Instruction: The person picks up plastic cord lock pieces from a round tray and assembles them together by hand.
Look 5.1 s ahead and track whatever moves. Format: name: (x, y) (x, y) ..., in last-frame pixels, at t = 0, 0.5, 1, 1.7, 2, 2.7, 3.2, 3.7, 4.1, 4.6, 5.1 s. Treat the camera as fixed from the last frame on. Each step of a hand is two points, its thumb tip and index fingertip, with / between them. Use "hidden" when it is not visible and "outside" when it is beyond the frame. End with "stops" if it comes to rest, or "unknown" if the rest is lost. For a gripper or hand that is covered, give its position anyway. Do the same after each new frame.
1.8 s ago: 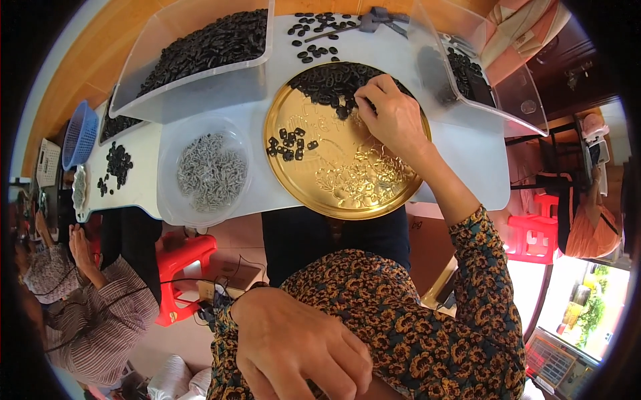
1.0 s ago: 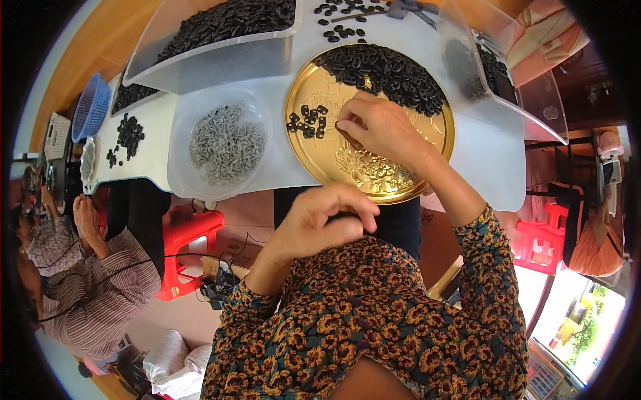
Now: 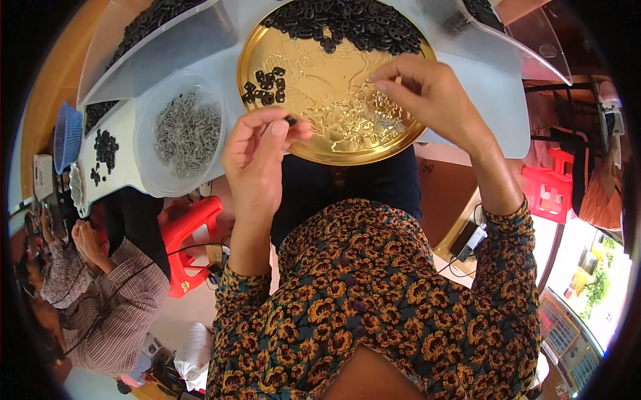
small black cord lock plunger: (290, 120) (309, 146) (302, 139) (333, 114) (333, 104) (329, 98) (325, 94) (330, 96) (329, 98) (327, 99) (321, 98)
left hand: (277, 124)/(279, 111) (294, 145)/(305, 135) (300, 144)/(302, 126) (321, 111)/(311, 82) (322, 105)/(310, 74) (338, 100)/(336, 65) (320, 95)/(321, 88) (326, 100)/(326, 92) (326, 103)/(325, 96) (325, 104)/(324, 100) (314, 102)/(318, 99)
right hand: (386, 84)/(382, 78) (373, 119)/(372, 111) (360, 92)/(366, 87) (349, 114)/(336, 104) (350, 108)/(340, 97) (351, 103)/(338, 105) (357, 96)/(346, 87) (349, 97)/(339, 84) (343, 95)/(336, 81) (344, 97)/(333, 73) (343, 92)/(333, 76)

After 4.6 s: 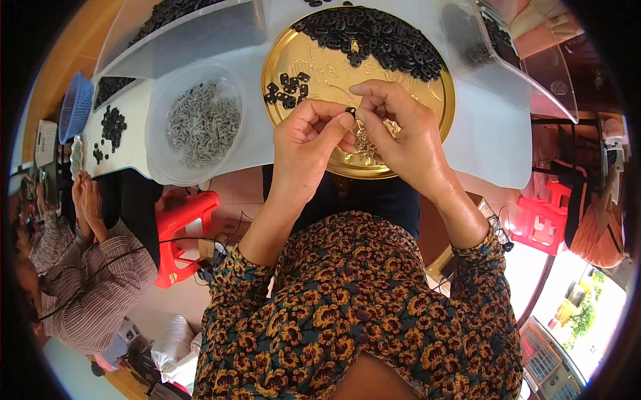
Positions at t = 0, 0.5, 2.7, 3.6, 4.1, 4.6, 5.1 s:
small black cord lock plunger: (350, 112) (344, 110) (327, 109) (340, 115) (340, 109) (340, 110) (343, 105)
black oval cord lock housing: hidden hidden (359, 57) (359, 92) (359, 99) (360, 102) (359, 109)
left hand: (348, 116)/(346, 112) (337, 113)/(341, 111) (324, 114)/(323, 110) (337, 119)/(337, 108) (339, 116)/(340, 102) stops
right hand: (367, 113)/(361, 88) (367, 108)/(358, 91) (359, 60)/(369, 57) (373, 96)/(366, 83) (374, 104)/(371, 92) (369, 112)/(375, 90) (372, 122)/(378, 102)

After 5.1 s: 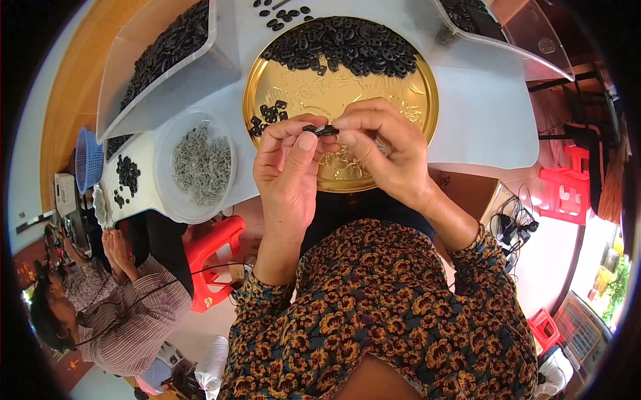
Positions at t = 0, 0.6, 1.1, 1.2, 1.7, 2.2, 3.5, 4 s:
black oval cord lock housing: (327, 130) (328, 133) (336, 119) (336, 119) (335, 118) (334, 117) (369, 105) (524, 126)
left hand: (306, 139)/(306, 124) (307, 134)/(307, 123) (317, 138)/(314, 127) (317, 137)/(314, 128) (314, 138)/(310, 129) (317, 133)/(314, 127) (312, 135)/(308, 130) (308, 142)/(302, 137)
right hand: (344, 139)/(342, 119) (338, 140)/(335, 125) (352, 117)/(333, 113) (351, 119)/(334, 112) (348, 122)/(337, 109) (346, 122)/(335, 110) (383, 106)/(365, 104) (531, 130)/(522, 117)

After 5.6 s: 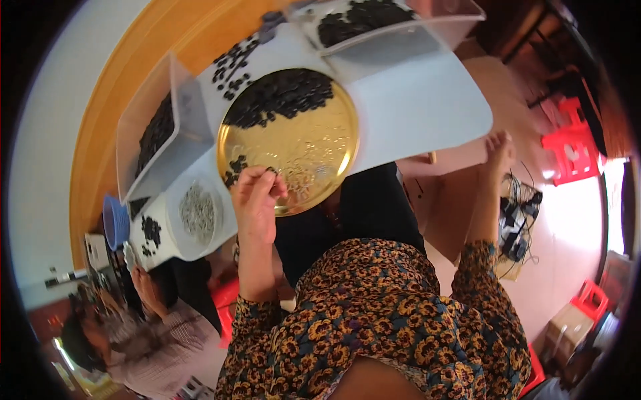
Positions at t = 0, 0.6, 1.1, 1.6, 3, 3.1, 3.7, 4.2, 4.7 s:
small black cord lock plunger: (271, 171) (267, 189) (267, 188) hidden (263, 187) (263, 187) (262, 185) (261, 187) (257, 191)
small black cord lock plunger: hidden hidden (278, 120) (292, 136) (269, 153) stops
black oval cord lock housing: hidden hidden hidden hidden (279, 117) (281, 119) (281, 138) (281, 158) (277, 168)
left hand: (269, 173)/(267, 169) (265, 193)/(266, 190) (266, 193)/(267, 191) unknown
right hand: (508, 135)/(503, 131) (304, 127)/(300, 122) (279, 122)/(281, 113) (296, 137)/(297, 127) (290, 133)/(283, 126) (294, 119)/(283, 115) (290, 122)/(286, 117) (289, 152)/(278, 149) (288, 171)/(281, 156)

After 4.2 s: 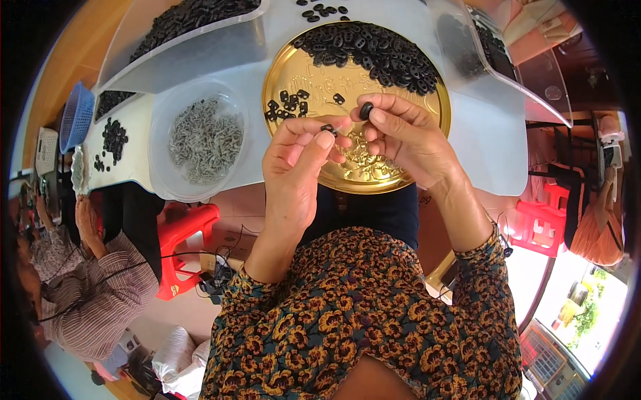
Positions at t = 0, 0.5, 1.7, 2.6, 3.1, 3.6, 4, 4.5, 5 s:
small black cord lock plunger: (329, 130) (328, 132) (345, 138) (341, 133) (340, 128) (344, 127) (346, 125) (348, 127) (352, 135)
small metal spring: (338, 131) (338, 131) (355, 135) (350, 132) (350, 133) hidden hidden hidden hidden
black oval cord lock housing: (366, 111) (361, 120) (368, 118) (361, 125) (368, 126) (360, 121) (355, 123) (357, 122) (357, 128)
left hand: (327, 134)/(326, 126) (326, 139)/(324, 126) (344, 145)/(340, 131) (339, 139)/(336, 127) (339, 134)/(335, 127) (346, 133)/(339, 125) (344, 131)/(340, 125) (346, 132)/(347, 133) (352, 144)/(347, 128)
right hand: (379, 111)/(360, 100) (371, 129)/(367, 109) (373, 121)/(361, 105) (364, 133)/(362, 117) (380, 127)/(375, 120) (371, 128)/(372, 119) (366, 132)/(367, 123) (368, 130)/(369, 122) (371, 130)/(366, 119)

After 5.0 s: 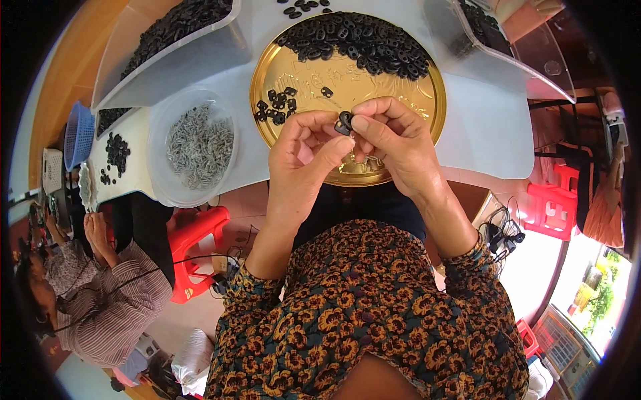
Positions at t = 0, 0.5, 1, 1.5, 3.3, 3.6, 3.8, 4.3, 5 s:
small black cord lock plunger: (343, 128) (334, 139) (330, 144) (347, 133) hidden hidden hidden hidden hidden
small black cord lock plunger: (327, 92) (327, 92) (327, 92) (327, 92) (327, 92) (324, 95) (323, 100) (318, 118) (337, 134)
black oval cord lock housing: (347, 120) (334, 135) (331, 143) (347, 131) hidden hidden hidden hidden hidden
left hand: (343, 137)/(337, 121) (315, 136)/(351, 119) (325, 151)/(351, 135) (328, 144)/(348, 121) (297, 136)/(308, 120) (296, 136)/(307, 120) (296, 133)/(305, 117) (321, 130)/(316, 115) (333, 141)/(335, 131)
right hand: (361, 120)/(356, 110) (351, 130)/(345, 100) (349, 142)/(342, 104) (374, 122)/(368, 89) (343, 81)/(346, 73) (335, 92)/(339, 84) (332, 99)/(338, 91) (337, 114)/(332, 118) (351, 140)/(349, 138)

